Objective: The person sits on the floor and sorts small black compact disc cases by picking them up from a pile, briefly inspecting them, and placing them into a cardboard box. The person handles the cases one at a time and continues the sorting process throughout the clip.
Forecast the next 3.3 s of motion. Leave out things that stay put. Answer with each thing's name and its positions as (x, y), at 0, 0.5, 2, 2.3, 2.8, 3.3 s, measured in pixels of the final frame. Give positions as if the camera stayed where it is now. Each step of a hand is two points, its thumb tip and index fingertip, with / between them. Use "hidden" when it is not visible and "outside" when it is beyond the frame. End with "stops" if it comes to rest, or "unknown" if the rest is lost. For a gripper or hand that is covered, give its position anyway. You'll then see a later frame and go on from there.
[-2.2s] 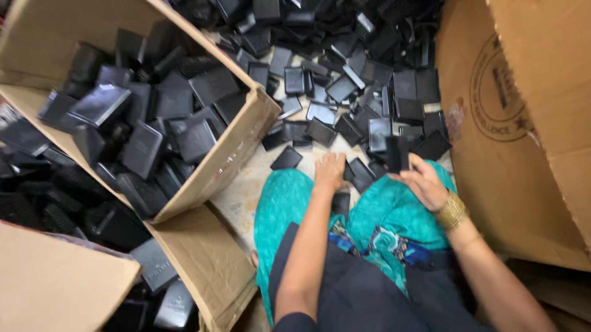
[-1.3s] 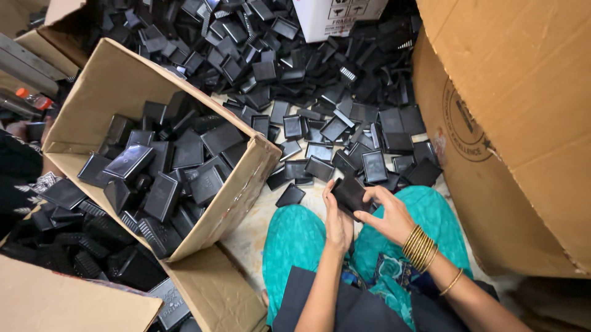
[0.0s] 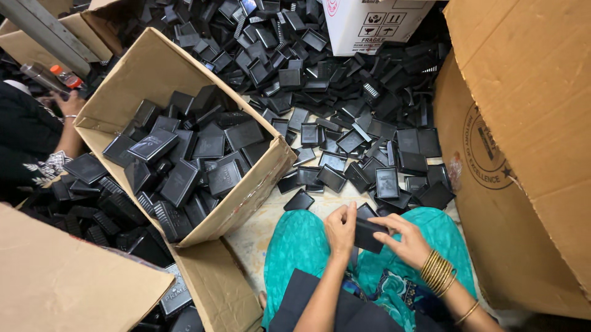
black plastic case half: (369, 235) (372, 223) hidden hidden hidden hidden
black plastic case half: (368, 237) (370, 223) hidden hidden hidden hidden
black plastic case half: hidden hidden (374, 175) (387, 157) (377, 161) (371, 193)
black plastic case half: hidden hidden (343, 197) (345, 186) (342, 181) (349, 197)
left hand: (347, 203)/(347, 217) (370, 212)/(364, 216) (356, 206)/(344, 185) (359, 202)/(354, 187) (343, 190)/(337, 166) (350, 204)/(345, 192)
right hand: (377, 236)/(373, 219) (384, 231)/(382, 217) (367, 186)/(371, 167) (377, 174)/(384, 157) (373, 175)/(382, 169) (373, 208)/(383, 198)

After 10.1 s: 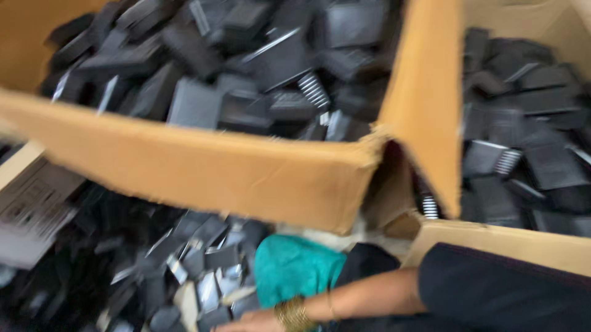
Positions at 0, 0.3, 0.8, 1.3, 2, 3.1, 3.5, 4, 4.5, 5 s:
black plastic case: hidden (255, 327) outside outside stops
black plastic case half: hidden hidden hidden hidden outside outside (222, 331) (235, 323) (240, 314) (227, 307)
black plastic case half: hidden hidden hidden hidden hidden (171, 273) outside outside outside (215, 331)
left hand: (224, 319)/(233, 305) outside outside outside outside outside outside outside outside outside

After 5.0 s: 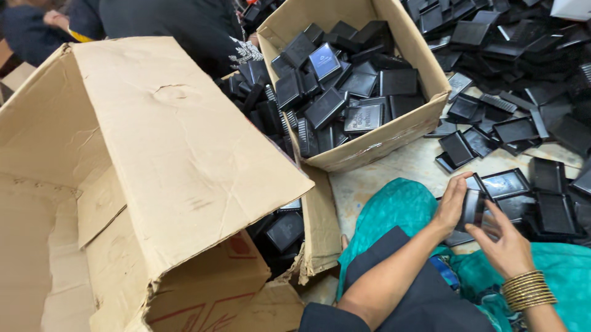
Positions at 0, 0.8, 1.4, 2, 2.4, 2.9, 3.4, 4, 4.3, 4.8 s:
black plastic case half: (471, 205) (456, 236) (325, 54) (293, 55) stops
black plastic case half: (477, 203) (470, 235) hidden hidden hidden hidden hidden hidden hidden hidden
black plastic case half: hidden hidden hidden hidden hidden (406, 210) (411, 205) (408, 210) (411, 208) (438, 218)
black plastic case half: hidden hidden hidden hidden hidden hidden hidden hidden (560, 160) (465, 187)
left hand: (460, 180)/(471, 175) (458, 194)/(458, 203) (366, 90)/(373, 76) (477, 198)/(473, 196) (457, 176)/(459, 179) (405, 185)/(424, 179) (411, 178)/(433, 176) (417, 176)/(439, 176) (418, 174)/(440, 175) (459, 193)/(466, 191)
right hand: (468, 230)/(489, 202) (460, 247)/(476, 232) (522, 246)/(518, 235) (507, 154)/(526, 127) (500, 179)/(505, 169) (510, 213)/(512, 200) (484, 182)/(484, 169) (522, 146)/(525, 130) (558, 168)/(567, 140) (479, 196)/(485, 182)

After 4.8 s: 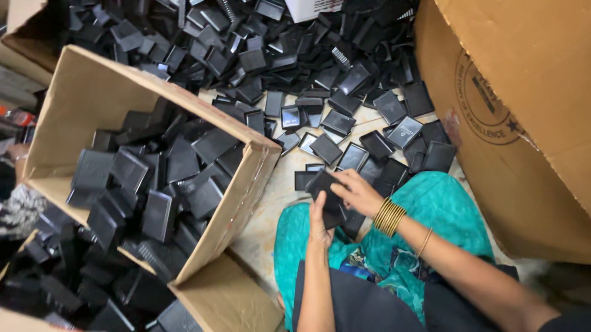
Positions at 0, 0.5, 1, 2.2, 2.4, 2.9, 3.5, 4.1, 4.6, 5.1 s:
black plastic case half: (331, 210) (325, 204) (325, 201) hidden hidden hidden (134, 204) stops
black plastic case half: (323, 184) (334, 188) (329, 202) hidden hidden hidden hidden hidden hidden hidden
black plastic case half: hidden hidden hidden hidden hidden hidden hidden (381, 182) (387, 217) (389, 203)
left hand: (321, 194)/(327, 185) (304, 196)/(320, 183) (304, 197)/(318, 184) (320, 190)/(306, 180) (342, 191)/(330, 182) (344, 194)/(324, 186) (340, 197)/(322, 184) (337, 192)/(322, 177) (335, 189)/(323, 171) (332, 169)/(324, 165)
right hand: (335, 186)/(333, 170) (333, 211)/(339, 177) (329, 223)/(332, 189) (361, 169)/(361, 160) (371, 77)/(390, 51) (364, 105)/(360, 97) (354, 104)/(365, 85) (383, 175)/(378, 164) (391, 223)/(383, 205) (403, 217)/(402, 203)

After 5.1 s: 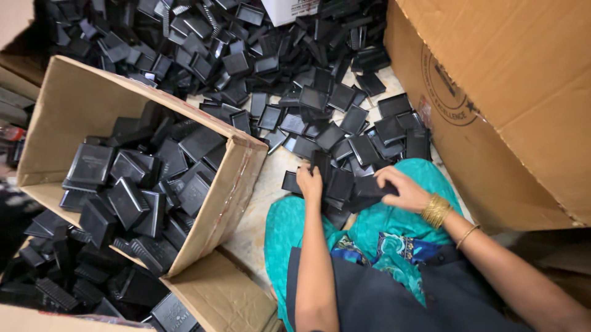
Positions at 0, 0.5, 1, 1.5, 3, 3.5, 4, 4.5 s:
black plastic case half: (372, 189) (357, 188) (343, 196) (338, 210) hidden hidden hidden hidden
black plastic case half: (319, 166) (329, 196) (335, 199) (332, 209) hidden hidden hidden hidden
black plastic case half: hidden hidden hidden hidden (371, 175) (402, 188) (385, 184) (365, 189)
black plastic case half: hidden hidden hidden hidden hidden hidden (321, 170) (330, 185)
left hand: (317, 162)/(309, 158) (315, 196)/(313, 178) (321, 197)/(319, 177) (313, 203)/(315, 193) (334, 193)/(323, 180) (348, 168)/(339, 162) (328, 177)/(318, 168) (343, 190)/(320, 173)
right hand: (386, 201)/(384, 188) (360, 205)/(360, 175) (344, 214)/(343, 179) (351, 219)/(349, 198) (380, 169)/(374, 159) (404, 208)/(408, 173) (385, 205)/(393, 183) (366, 201)/(375, 174)

